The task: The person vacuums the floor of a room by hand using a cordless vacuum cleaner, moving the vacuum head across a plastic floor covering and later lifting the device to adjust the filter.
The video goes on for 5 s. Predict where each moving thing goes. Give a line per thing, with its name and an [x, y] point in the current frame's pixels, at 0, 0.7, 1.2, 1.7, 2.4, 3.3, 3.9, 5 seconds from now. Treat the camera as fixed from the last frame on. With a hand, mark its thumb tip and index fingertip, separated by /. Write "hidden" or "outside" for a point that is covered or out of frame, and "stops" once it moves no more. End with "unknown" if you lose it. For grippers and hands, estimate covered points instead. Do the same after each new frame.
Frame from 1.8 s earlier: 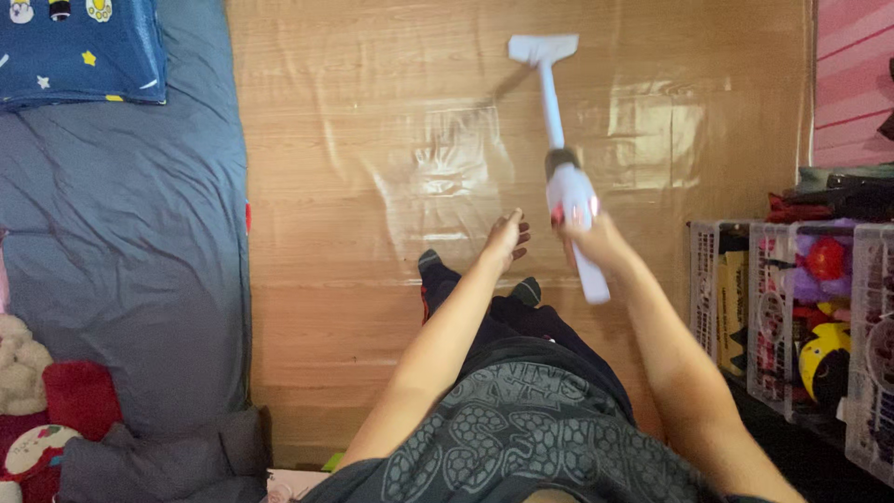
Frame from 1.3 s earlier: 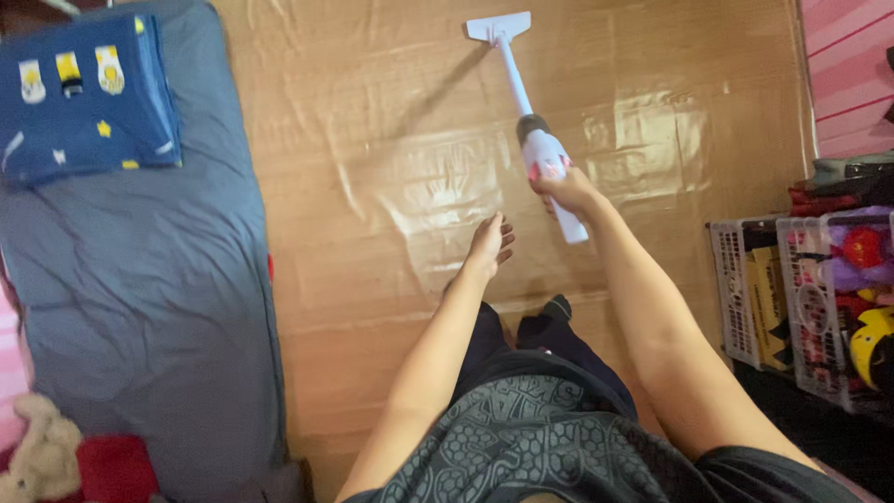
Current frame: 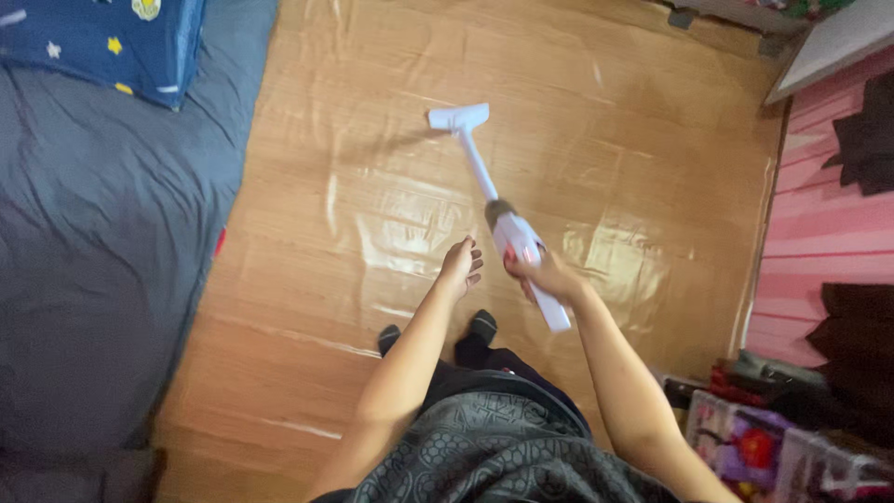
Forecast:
white cordless stick vacuum: [501, 217] [482, 161] [437, 229] [388, 124] [344, 127] [353, 78] [338, 2] outside
left hand: [473, 231]/[481, 243] [446, 252]/[453, 255] [431, 241]/[438, 244] [380, 234]/[388, 236] [358, 200]/[369, 204] [345, 159]/[353, 166] [330, 93]/[344, 103] [348, 4]/[356, 15]
right hand: [507, 266]/[514, 262] [486, 203]/[494, 209] [464, 288]/[474, 282] [393, 171]/[403, 175] [362, 178]/[381, 174] [362, 132]/[376, 131] [354, 57]/[364, 58] outside

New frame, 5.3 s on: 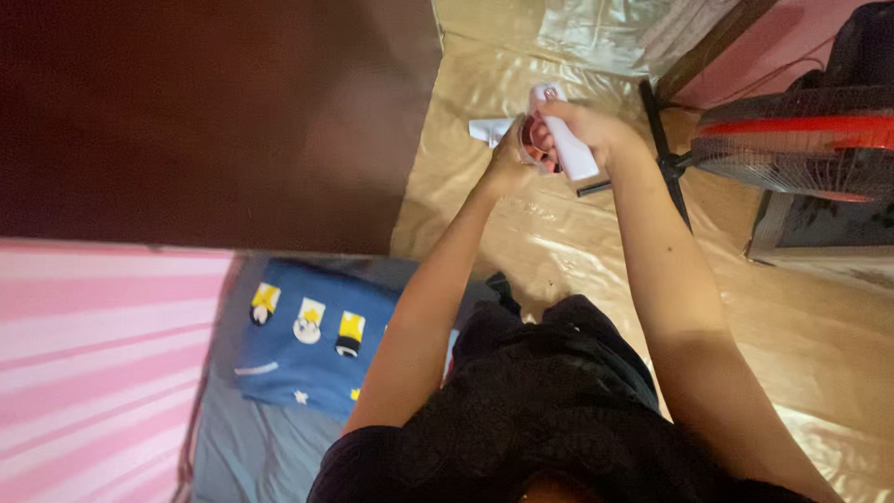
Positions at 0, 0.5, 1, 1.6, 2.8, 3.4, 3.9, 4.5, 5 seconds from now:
white cordless stick vacuum: [531, 134] [539, 124] [535, 159] [527, 206] [601, 202] [594, 169] [578, 141] [565, 124] [533, 113]
left hand: [550, 165]/[543, 122] [560, 172]/[518, 119] [516, 170]/[519, 159] [515, 186]/[533, 194] [571, 141]/[597, 160] [585, 142]/[591, 148] [581, 126]/[548, 116] [557, 109]/[557, 96] [516, 61]/[517, 57]
right hand: [541, 102]/[540, 126] [544, 85]/[544, 100] [540, 128]/[535, 148] [540, 210]/[540, 224] [703, 316]/[668, 287] [681, 305]/[661, 279] [664, 275]/[650, 273] [611, 286]/[615, 268] [566, 276]/[569, 262]

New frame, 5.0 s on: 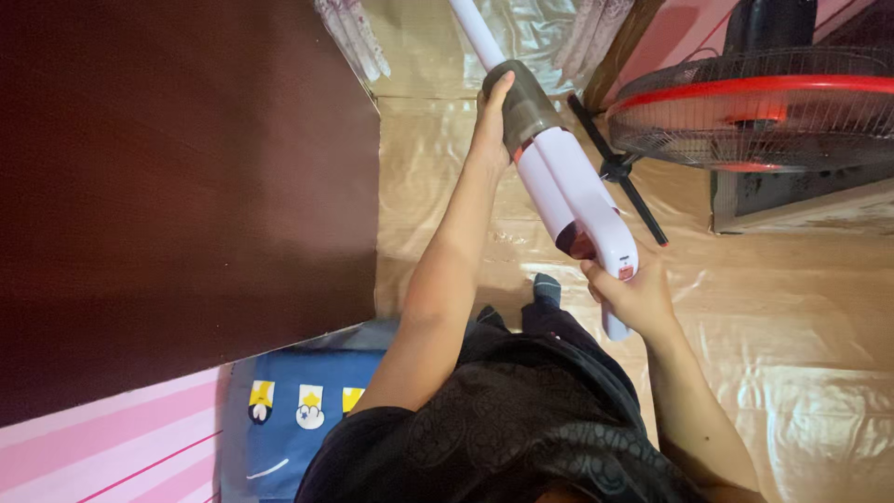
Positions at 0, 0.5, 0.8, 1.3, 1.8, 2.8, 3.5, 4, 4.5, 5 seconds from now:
white cordless stick vacuum: [528, 115] [513, 108] [516, 157] [506, 150] [497, 162] [560, 196] [551, 214] [536, 198] [558, 240] [521, 180]
left hand: [508, 74]/[512, 73] [476, 64]/[509, 72] [460, 45]/[476, 60] [463, 43]/[455, 59] [466, 81]/[474, 94] [511, 251]/[524, 256] [533, 241]/[538, 241] [522, 246]/[537, 243] [524, 264]/[529, 268] [494, 251]/[500, 252]
right hand: [584, 265]/[586, 251] [575, 271]/[571, 253] [591, 324]/[597, 312] [598, 328]/[601, 317] [570, 319]/[560, 289] [560, 246]/[577, 238] [564, 260]/[562, 254] [537, 224]/[537, 224] [562, 278]/[564, 270] [522, 212]/[531, 225]

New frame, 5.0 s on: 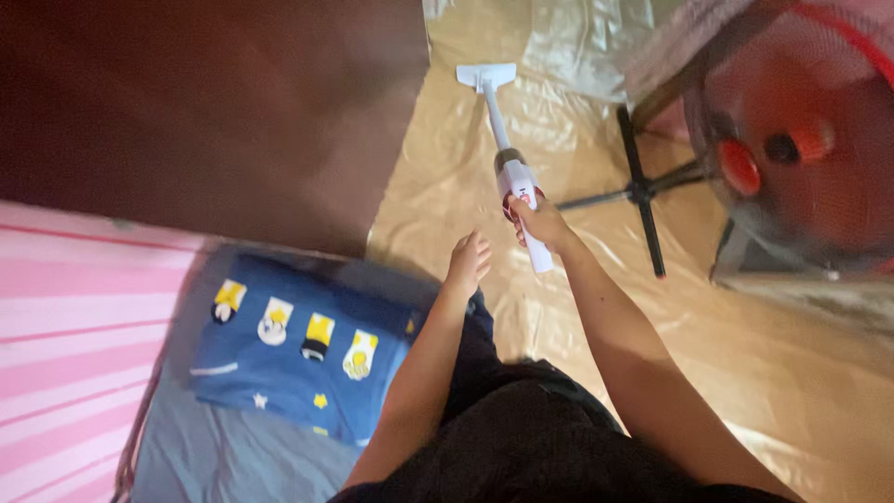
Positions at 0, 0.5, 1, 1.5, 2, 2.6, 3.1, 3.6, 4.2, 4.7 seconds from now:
white cordless stick vacuum: [511, 165] [479, 154] [479, 101] [479, 127] [500, 107] [514, 127] [522, 93] [465, 159] [455, 91] [424, 190]
left hand: [474, 233]/[479, 234] [457, 199]/[473, 206] [436, 188]/[451, 193] [442, 170]/[455, 175] [455, 184]/[469, 193] [475, 172]/[486, 181] [475, 180]/[485, 185] [454, 190]/[463, 197] [423, 216]/[433, 220] [429, 217]/[437, 221]
right hand: [509, 197]/[516, 210] [480, 206]/[496, 192] [476, 136]/[482, 144] [483, 171]/[487, 178] [503, 148]/[506, 152] [515, 175]/[520, 183] [513, 128]/[516, 145] [475, 213]/[482, 204] [455, 126]/[464, 136] [436, 245]/[442, 248]

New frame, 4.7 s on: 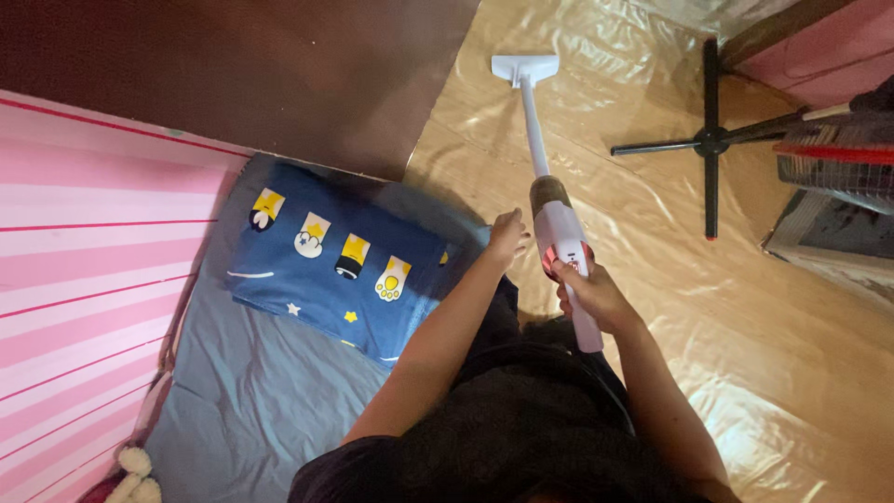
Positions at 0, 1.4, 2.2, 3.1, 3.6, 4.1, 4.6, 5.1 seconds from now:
white cordless stick vacuum: [549, 196] [532, 185] [564, 147] [576, 107] [594, 114] [617, 111] [626, 71] [593, 119]
left hand: [518, 209]/[521, 213] [491, 219]/[506, 229] [517, 195]/[520, 200] [517, 192]/[522, 200] [516, 193]/[524, 199] [511, 190]/[520, 195] [514, 192]/[523, 196] [534, 183]/[540, 189]
right hand: [557, 261]/[556, 260] [540, 239]/[545, 253] [560, 195]/[560, 199] [563, 143]/[564, 162] [587, 158]/[585, 171] [608, 149]/[604, 169] [616, 108]/[611, 128] [569, 173]/[569, 181]

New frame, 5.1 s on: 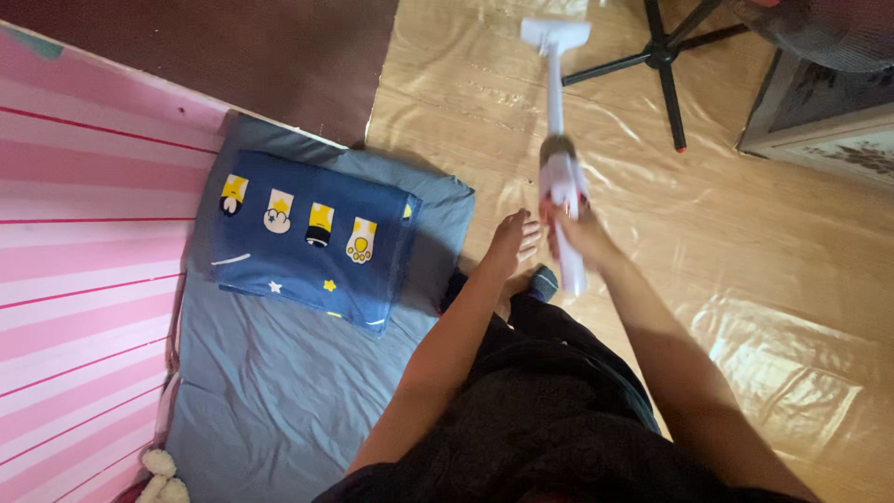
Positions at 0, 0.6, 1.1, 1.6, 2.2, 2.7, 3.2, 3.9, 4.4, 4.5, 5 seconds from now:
white cordless stick vacuum: [559, 152] [583, 93] [521, 177] [506, 136] [497, 95] [513, 172] [493, 133] [492, 140] [510, 183] [516, 187] [507, 124]
left hand: [521, 213]/[530, 215] [508, 224]/[515, 227] [507, 220]/[510, 222] [489, 225]/[498, 227] [469, 232]/[481, 231] [488, 223]/[496, 223] [484, 220]/[492, 219] [485, 207]/[494, 208] [491, 210]/[504, 216] [495, 210]/[509, 218] [479, 206]/[489, 208]
right hand: [545, 207]/[549, 213] [573, 134]/[577, 144] [532, 221]/[538, 231] [514, 181]/[518, 188] [493, 126]/[501, 136] [518, 218]/[525, 233] [494, 172]/[503, 183] [501, 178]/[506, 180] [526, 242]/[541, 224] [531, 244]/[546, 237] [509, 159]/[518, 179]

